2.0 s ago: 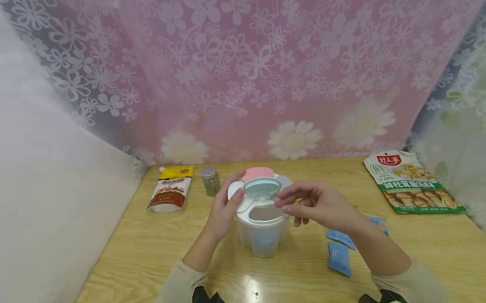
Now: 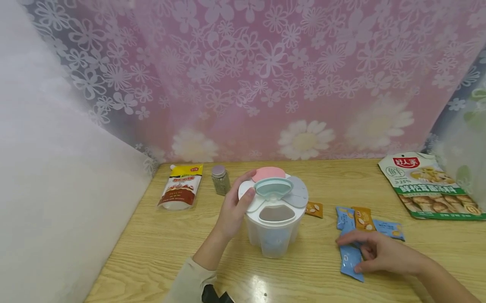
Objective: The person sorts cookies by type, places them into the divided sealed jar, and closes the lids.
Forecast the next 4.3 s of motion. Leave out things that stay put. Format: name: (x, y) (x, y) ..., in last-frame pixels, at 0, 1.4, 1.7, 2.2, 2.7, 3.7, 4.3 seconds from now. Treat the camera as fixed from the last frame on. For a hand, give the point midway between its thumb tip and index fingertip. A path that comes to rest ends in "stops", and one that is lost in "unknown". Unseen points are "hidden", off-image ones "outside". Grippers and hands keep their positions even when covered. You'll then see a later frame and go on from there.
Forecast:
blue cookie packet: (352, 262) (342, 251) (338, 241) (332, 223) (302, 202) (273, 221) hidden
right hand: (351, 252) (346, 235) (342, 226) (339, 206) (314, 190) (289, 206) (305, 207)

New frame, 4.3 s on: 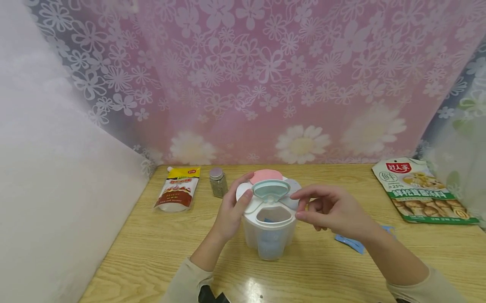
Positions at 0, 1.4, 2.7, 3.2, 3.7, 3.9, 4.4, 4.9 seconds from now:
right hand: (302, 208) (333, 216) (342, 215) (338, 216) (338, 217) (339, 217) (338, 217) (337, 213)

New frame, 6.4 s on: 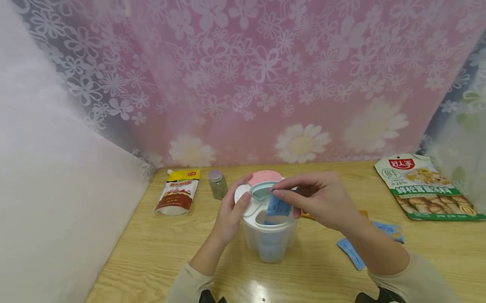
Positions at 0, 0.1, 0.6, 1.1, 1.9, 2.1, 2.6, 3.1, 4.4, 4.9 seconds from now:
blue cookie packet: (279, 205) (275, 207) (271, 226) hidden hidden hidden hidden hidden hidden hidden
right hand: (283, 194) (277, 196) (274, 201) (295, 206) (327, 219) (334, 225) (347, 234) (351, 242) (351, 245) (350, 240)

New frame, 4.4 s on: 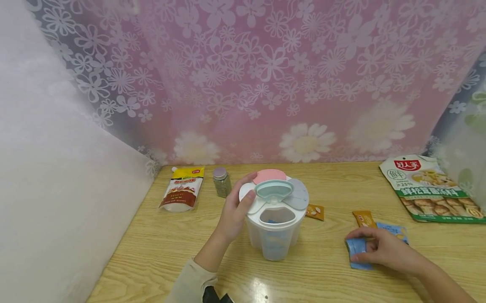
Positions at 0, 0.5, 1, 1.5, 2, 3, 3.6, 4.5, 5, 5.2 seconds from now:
blue cookie packet: (358, 252) (352, 251) (345, 243) (336, 225) (317, 208) (280, 209) (278, 218) stops
right hand: (355, 245) (354, 240) (350, 234) (345, 218) (328, 201) (286, 206) (289, 204) (335, 210) (359, 219) (366, 221)

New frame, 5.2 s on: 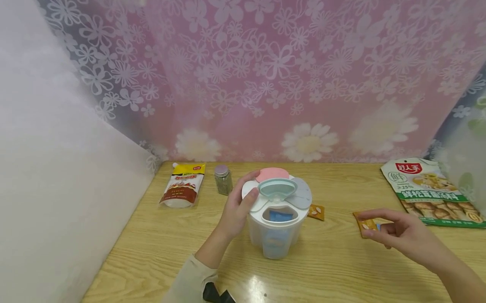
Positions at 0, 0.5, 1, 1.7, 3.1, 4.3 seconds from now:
blue cookie packet: (381, 227) (381, 227) (381, 227) (391, 232) (378, 226) (338, 223)
right hand: (368, 222) (385, 221) (391, 227) (389, 228) (376, 216) (343, 219)

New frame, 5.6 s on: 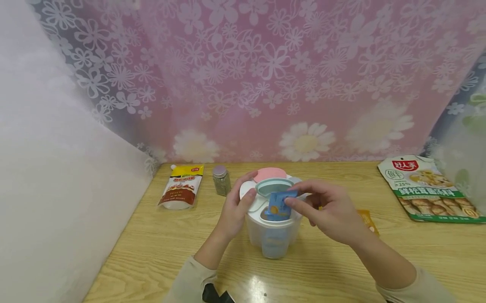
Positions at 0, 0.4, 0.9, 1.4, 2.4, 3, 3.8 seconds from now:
blue cookie packet: (282, 205) (276, 213) (274, 214) (273, 216) hidden hidden hidden
left hand: (262, 180) (261, 181) (262, 180) (260, 179) (270, 198) (259, 194) (273, 206)
right hand: (293, 201) (299, 203) (293, 217) (304, 190) (293, 201) (309, 200) (293, 209)

